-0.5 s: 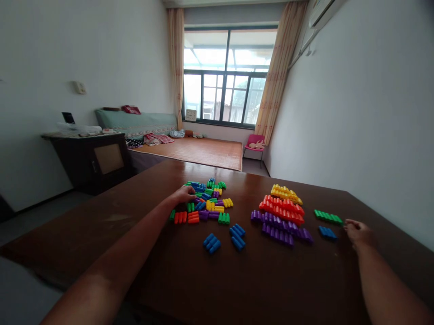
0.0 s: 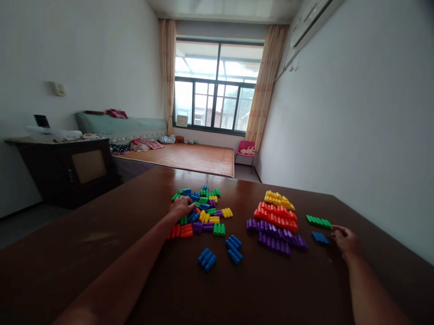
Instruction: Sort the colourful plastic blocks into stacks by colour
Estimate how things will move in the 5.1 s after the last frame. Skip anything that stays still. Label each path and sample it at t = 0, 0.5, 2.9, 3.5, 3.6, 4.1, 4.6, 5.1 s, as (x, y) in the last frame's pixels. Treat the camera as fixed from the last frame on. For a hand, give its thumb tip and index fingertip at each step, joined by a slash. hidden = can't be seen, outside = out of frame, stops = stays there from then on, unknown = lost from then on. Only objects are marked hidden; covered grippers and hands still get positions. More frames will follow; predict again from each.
green plastic block: hidden hidden hidden (241, 203) (248, 202) (316, 215) (318, 223) (314, 223)
left hand: (196, 203)/(191, 204) (197, 205)/(197, 203) (205, 202)/(209, 197) (244, 212)/(242, 199) (240, 210)/(241, 194) (184, 198)/(182, 196) (185, 203)/(184, 201) (184, 202)/(183, 200)

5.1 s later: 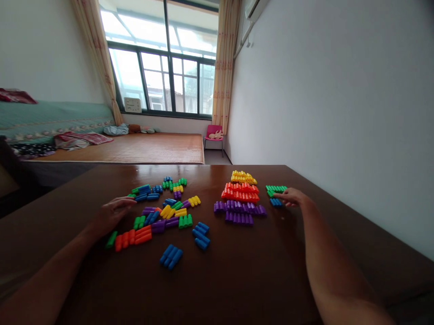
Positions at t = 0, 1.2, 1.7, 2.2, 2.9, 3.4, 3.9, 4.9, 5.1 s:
green plastic block: hidden (165, 186) (168, 185) (171, 185) (175, 205) (181, 205) (179, 200) (275, 175) (283, 191)
green plastic block: (180, 185) (180, 185) (180, 185) (180, 185) hidden hidden (175, 213) (163, 186) (166, 188)
yellow plastic block: (178, 189) (178, 189) (178, 189) (178, 189) (184, 203) (194, 204) (204, 205) (206, 215) (206, 215)
purple plastic block: (178, 195) (178, 195) (178, 195) (178, 195) (178, 195) (207, 206) (196, 214) stops
left hand: (135, 207)/(136, 205) (142, 197)/(146, 194) (165, 192)/(171, 185) (170, 192)/(175, 180) (176, 212)/(178, 203) (183, 208)/(186, 204) (184, 204)/(183, 201) (167, 193)/(160, 191) (171, 195)/(164, 193)
right hand: (272, 195)/(281, 199) (275, 183)/(276, 184) (271, 186)/(270, 183) (262, 178)/(262, 177) (218, 203)/(214, 201) (207, 211)/(205, 206) (203, 209)/(202, 201) (274, 180)/(272, 180) (285, 189)/(284, 192)

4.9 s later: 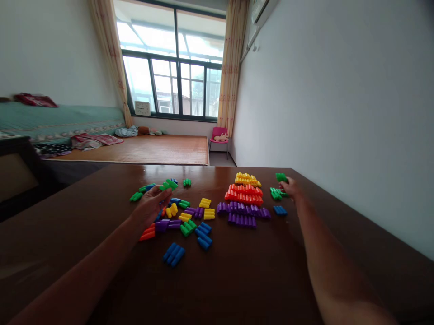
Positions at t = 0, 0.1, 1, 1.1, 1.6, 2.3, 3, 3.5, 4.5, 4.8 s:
green plastic block: (280, 177) (288, 194) (286, 200) (286, 201) (286, 201) (286, 201) (286, 201) hidden hidden hidden
green plastic block: (168, 185) (171, 187) (198, 200) (197, 201) (281, 179) (282, 198) (282, 198) hidden hidden hidden
green plastic block: (136, 196) (136, 196) (136, 196) (136, 196) (136, 196) (136, 196) (187, 205) (268, 174) (292, 201) (292, 201)
left hand: (171, 192)/(165, 190) (175, 194)/(169, 192) (197, 209)/(195, 204) (199, 210)/(195, 205) (178, 196)/(176, 192) (128, 199)/(130, 193) (187, 211)/(192, 201) (181, 200)/(182, 195) (150, 191)/(150, 187) (152, 191)/(148, 188)
right hand: (279, 182)/(277, 182) (290, 192)/(290, 195) (250, 181)/(248, 183) (229, 190)/(226, 188) (275, 172)/(278, 171) (298, 192)/(297, 190) (223, 194)/(219, 189) (268, 176)/(269, 176) (303, 195)/(304, 195) unknown

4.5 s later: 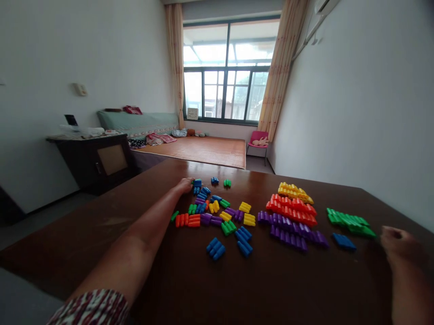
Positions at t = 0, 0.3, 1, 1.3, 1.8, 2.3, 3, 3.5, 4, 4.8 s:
green plastic block: (193, 181) (198, 179) (263, 202) (336, 199) (334, 209) hidden hidden hidden hidden hidden
green plastic block: hidden hidden (239, 198) (233, 197) (239, 204) (261, 203) (346, 209) (352, 216) hidden hidden
green plastic block: (227, 183) (227, 183) (227, 183) (227, 183) (227, 183) (227, 183) (227, 183) (227, 183) (228, 184) (267, 194)
left hand: (197, 183)/(197, 180) (199, 183)/(196, 180) (239, 201)/(237, 197) (232, 199)/(230, 195) (238, 205)/(238, 201) (248, 216)/(247, 208) (243, 214)/(244, 215) (222, 186)/(226, 184) (224, 187)/(230, 185) (266, 202)/(266, 194)

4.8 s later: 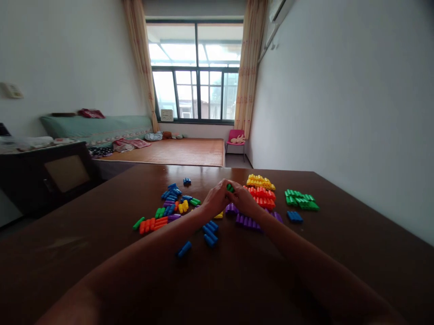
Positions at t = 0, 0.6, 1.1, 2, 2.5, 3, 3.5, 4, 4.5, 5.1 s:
green plastic block: (231, 188) (311, 189) (307, 197) hidden hidden hidden hidden hidden hidden hidden
green plastic block: (160, 212) (160, 212) (160, 212) (161, 209) (194, 210) (264, 206) (312, 204) (312, 204) hidden hidden
green plastic block: (195, 201) (195, 201) (195, 201) (195, 201) (195, 201) (195, 201) (195, 201) (196, 203) (234, 203) (295, 190)
left hand: (231, 196)/(231, 188) (173, 190)/(171, 185) (159, 195)/(160, 191) (164, 215)/(167, 206) (195, 215)/(198, 190) (180, 199)/(182, 190) (173, 197)/(175, 192) (193, 206)/(200, 202) (231, 208)/(236, 199) (208, 204)/(210, 200)
right hand: (228, 191)/(225, 183) (310, 190)/(311, 187) (307, 191)/(309, 195) (256, 178)/(254, 173) (196, 209)/(192, 207) unknown

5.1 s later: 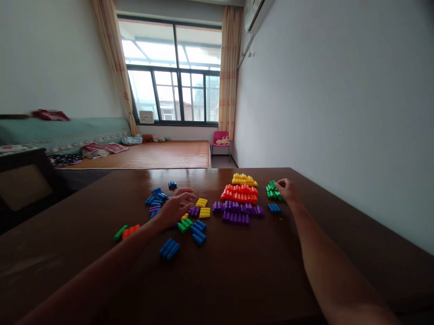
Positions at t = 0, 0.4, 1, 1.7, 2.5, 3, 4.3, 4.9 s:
green plastic block: (184, 225) (184, 225) (185, 226) (229, 187) (285, 194) (285, 194) hidden hidden
green plastic block: (121, 232) (121, 232) (121, 232) (121, 232) (121, 232) (121, 232) (280, 183) hidden
left hand: (194, 205)/(196, 201) (175, 206)/(179, 204) (183, 232)/(194, 220) (193, 220)/(201, 206) (142, 197)/(147, 192) (131, 230)/(124, 230) (183, 203)/(185, 200) (174, 199)/(176, 197)
right hand: (271, 182)/(275, 185) (276, 188)/(280, 191) (238, 192)/(236, 191) (236, 189)/(235, 190) (292, 189)/(294, 191) (291, 186)/(288, 180) (281, 183)/(284, 184) (273, 185)/(276, 190)

